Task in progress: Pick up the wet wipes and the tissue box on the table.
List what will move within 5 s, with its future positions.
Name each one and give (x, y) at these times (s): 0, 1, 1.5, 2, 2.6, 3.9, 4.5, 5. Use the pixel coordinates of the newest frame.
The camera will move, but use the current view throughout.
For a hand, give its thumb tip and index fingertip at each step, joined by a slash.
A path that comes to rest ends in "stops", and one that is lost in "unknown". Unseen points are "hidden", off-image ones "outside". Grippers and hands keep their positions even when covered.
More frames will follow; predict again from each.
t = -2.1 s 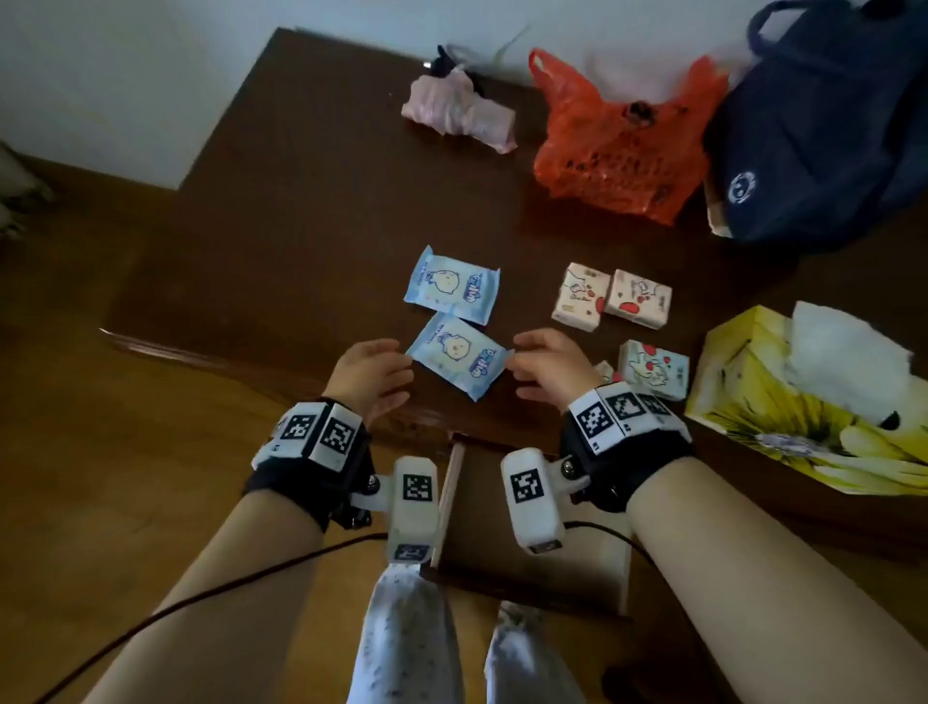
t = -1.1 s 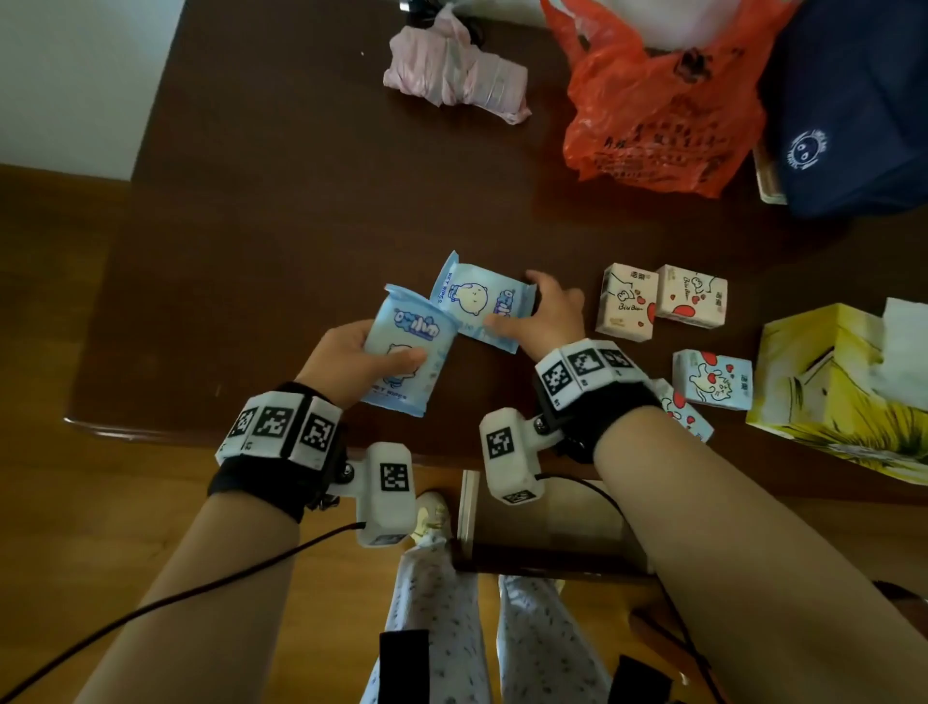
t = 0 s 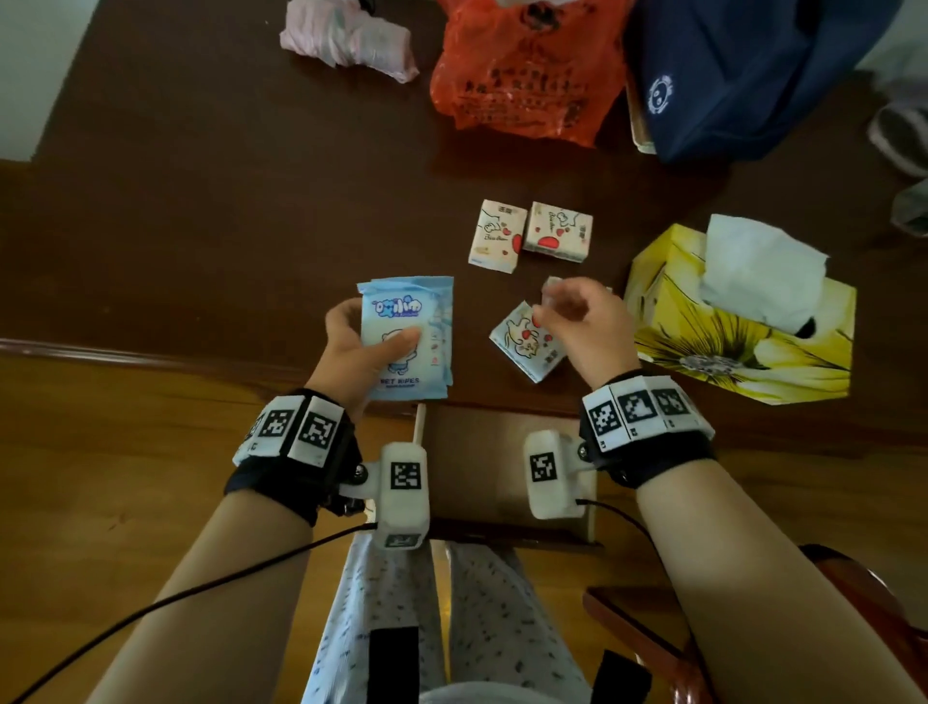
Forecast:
blue wet wipes packet: (405, 340) (408, 351) (388, 339) (407, 328) (406, 287) (315, 236) (279, 269) (408, 461)
blue wet wipes packet: (444, 327) (413, 289) hidden hidden hidden (365, 227) (333, 260) (446, 443)
light blue pocket tissue pack: (555, 290) (558, 297) (514, 335) (518, 331) hidden (400, 273) (430, 349) (453, 408)
pink pocket tissue pack: (558, 232) (558, 232) (558, 232) (558, 232) (558, 232) (495, 224) (460, 228) (549, 420)
pink pocket tissue pack: (497, 235) (497, 235) (497, 235) (497, 235) (497, 235) (478, 234) (451, 257) (515, 395)
left hand: (415, 333)/(377, 301) (416, 338)/(411, 321) (403, 332)/(399, 315) (424, 319)/(416, 301) (426, 288)/(454, 273) (322, 225)/(358, 224) (290, 259)/(328, 254) (421, 467)/(436, 422)
right hand: (532, 304)/(540, 288) (569, 336)/(569, 264) (551, 341)/(494, 294) (502, 341)/(553, 310) (431, 268)/(457, 236) (490, 265)/(485, 177) (441, 258)/(476, 210) (529, 425)/(544, 369)

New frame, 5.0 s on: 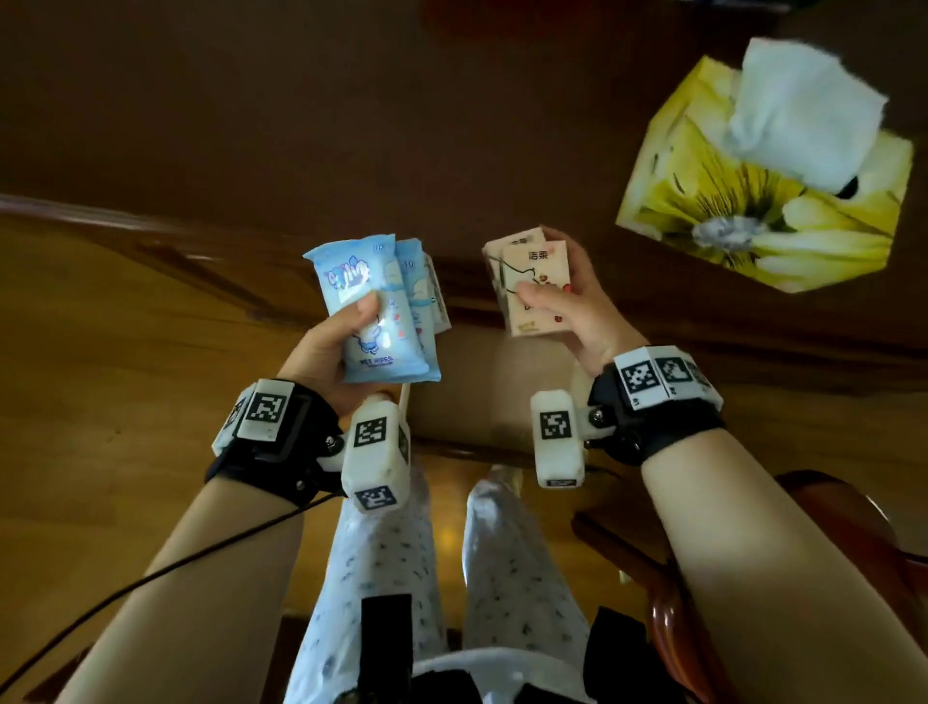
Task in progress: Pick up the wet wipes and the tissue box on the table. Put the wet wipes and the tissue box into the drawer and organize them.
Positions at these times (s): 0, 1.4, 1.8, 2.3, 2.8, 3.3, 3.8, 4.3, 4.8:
blue wet wipes packet: (368, 308) (477, 365) (469, 376) (439, 410) (428, 417) stops
light blue pocket tissue pack: (436, 295) (499, 364) (501, 345) (501, 345) (501, 345) (497, 357) (477, 348) (468, 394) (453, 424)
light blue pocket tissue pack: hidden hidden (456, 390) (456, 390) (456, 390) (456, 390) (456, 390) (444, 415) hidden
pink pocket tissue pack: (536, 287) (512, 363) (508, 365) stops
pink pocket tissue pack: (502, 269) (502, 353) (497, 356) stops
left hand: (380, 307)/(408, 284) (488, 364)/(485, 359) (476, 372)/(479, 370) (415, 389)/(412, 371) stops
right hand: (514, 291)/(535, 231) (512, 352)/(521, 341) (468, 366)/(475, 340) (436, 402)/(435, 394) (439, 409)/(434, 406) (482, 385)/(484, 342) (464, 380)/(474, 348) (464, 404)/(458, 378) (465, 419)/(457, 407)

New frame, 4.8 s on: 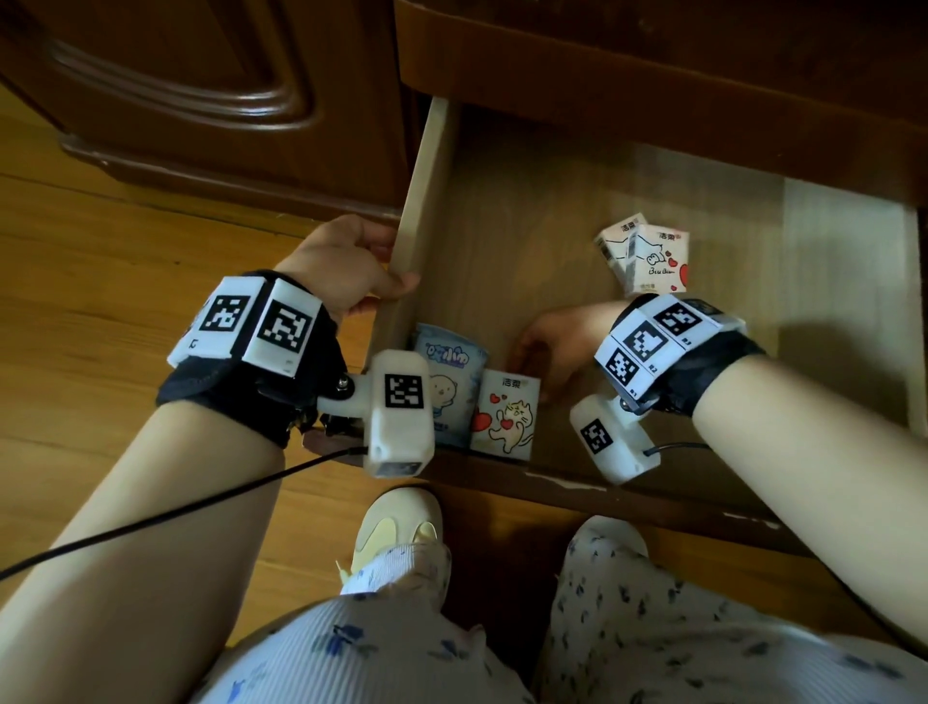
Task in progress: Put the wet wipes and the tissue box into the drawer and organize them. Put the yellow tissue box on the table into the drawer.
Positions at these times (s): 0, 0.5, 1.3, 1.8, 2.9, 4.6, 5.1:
pink pocket tissue pack: (660, 260) (651, 256) (640, 250) (615, 370) (571, 427) hidden hidden
pink pocket tissue pack: (619, 244) (615, 245) (608, 247) (584, 361) hidden hidden hidden
right hand: (541, 398)/(516, 374) (584, 275)/(575, 235) (633, 239)/(630, 204) (610, 374)/(601, 327) (597, 427)/(574, 387) unknown

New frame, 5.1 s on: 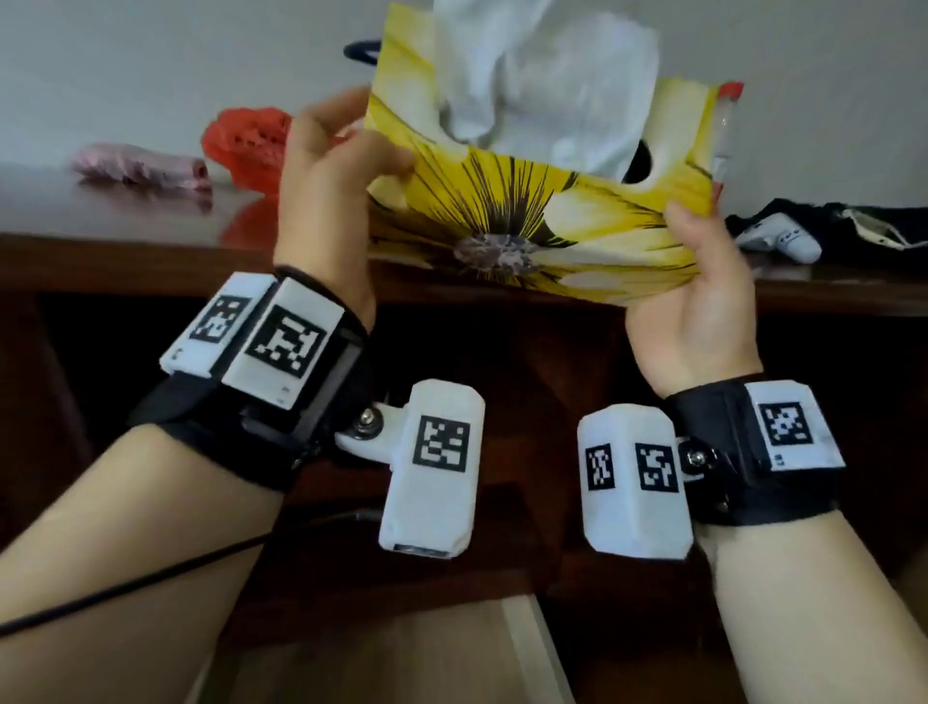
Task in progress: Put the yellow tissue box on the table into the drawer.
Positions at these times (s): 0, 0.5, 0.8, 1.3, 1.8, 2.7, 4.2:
yellow floral tissue box: (539, 174) (530, 538) (496, 693) outside outside outside hidden
left hand: (402, 160)/(383, 105) (412, 600)/(381, 478) outside/(387, 596) outside outside outside outside/(308, 676)
right hand: (662, 203)/(660, 176) (592, 579)/(571, 506) outside/(560, 625) outside/(511, 703) outside outside (447, 663)/(448, 647)

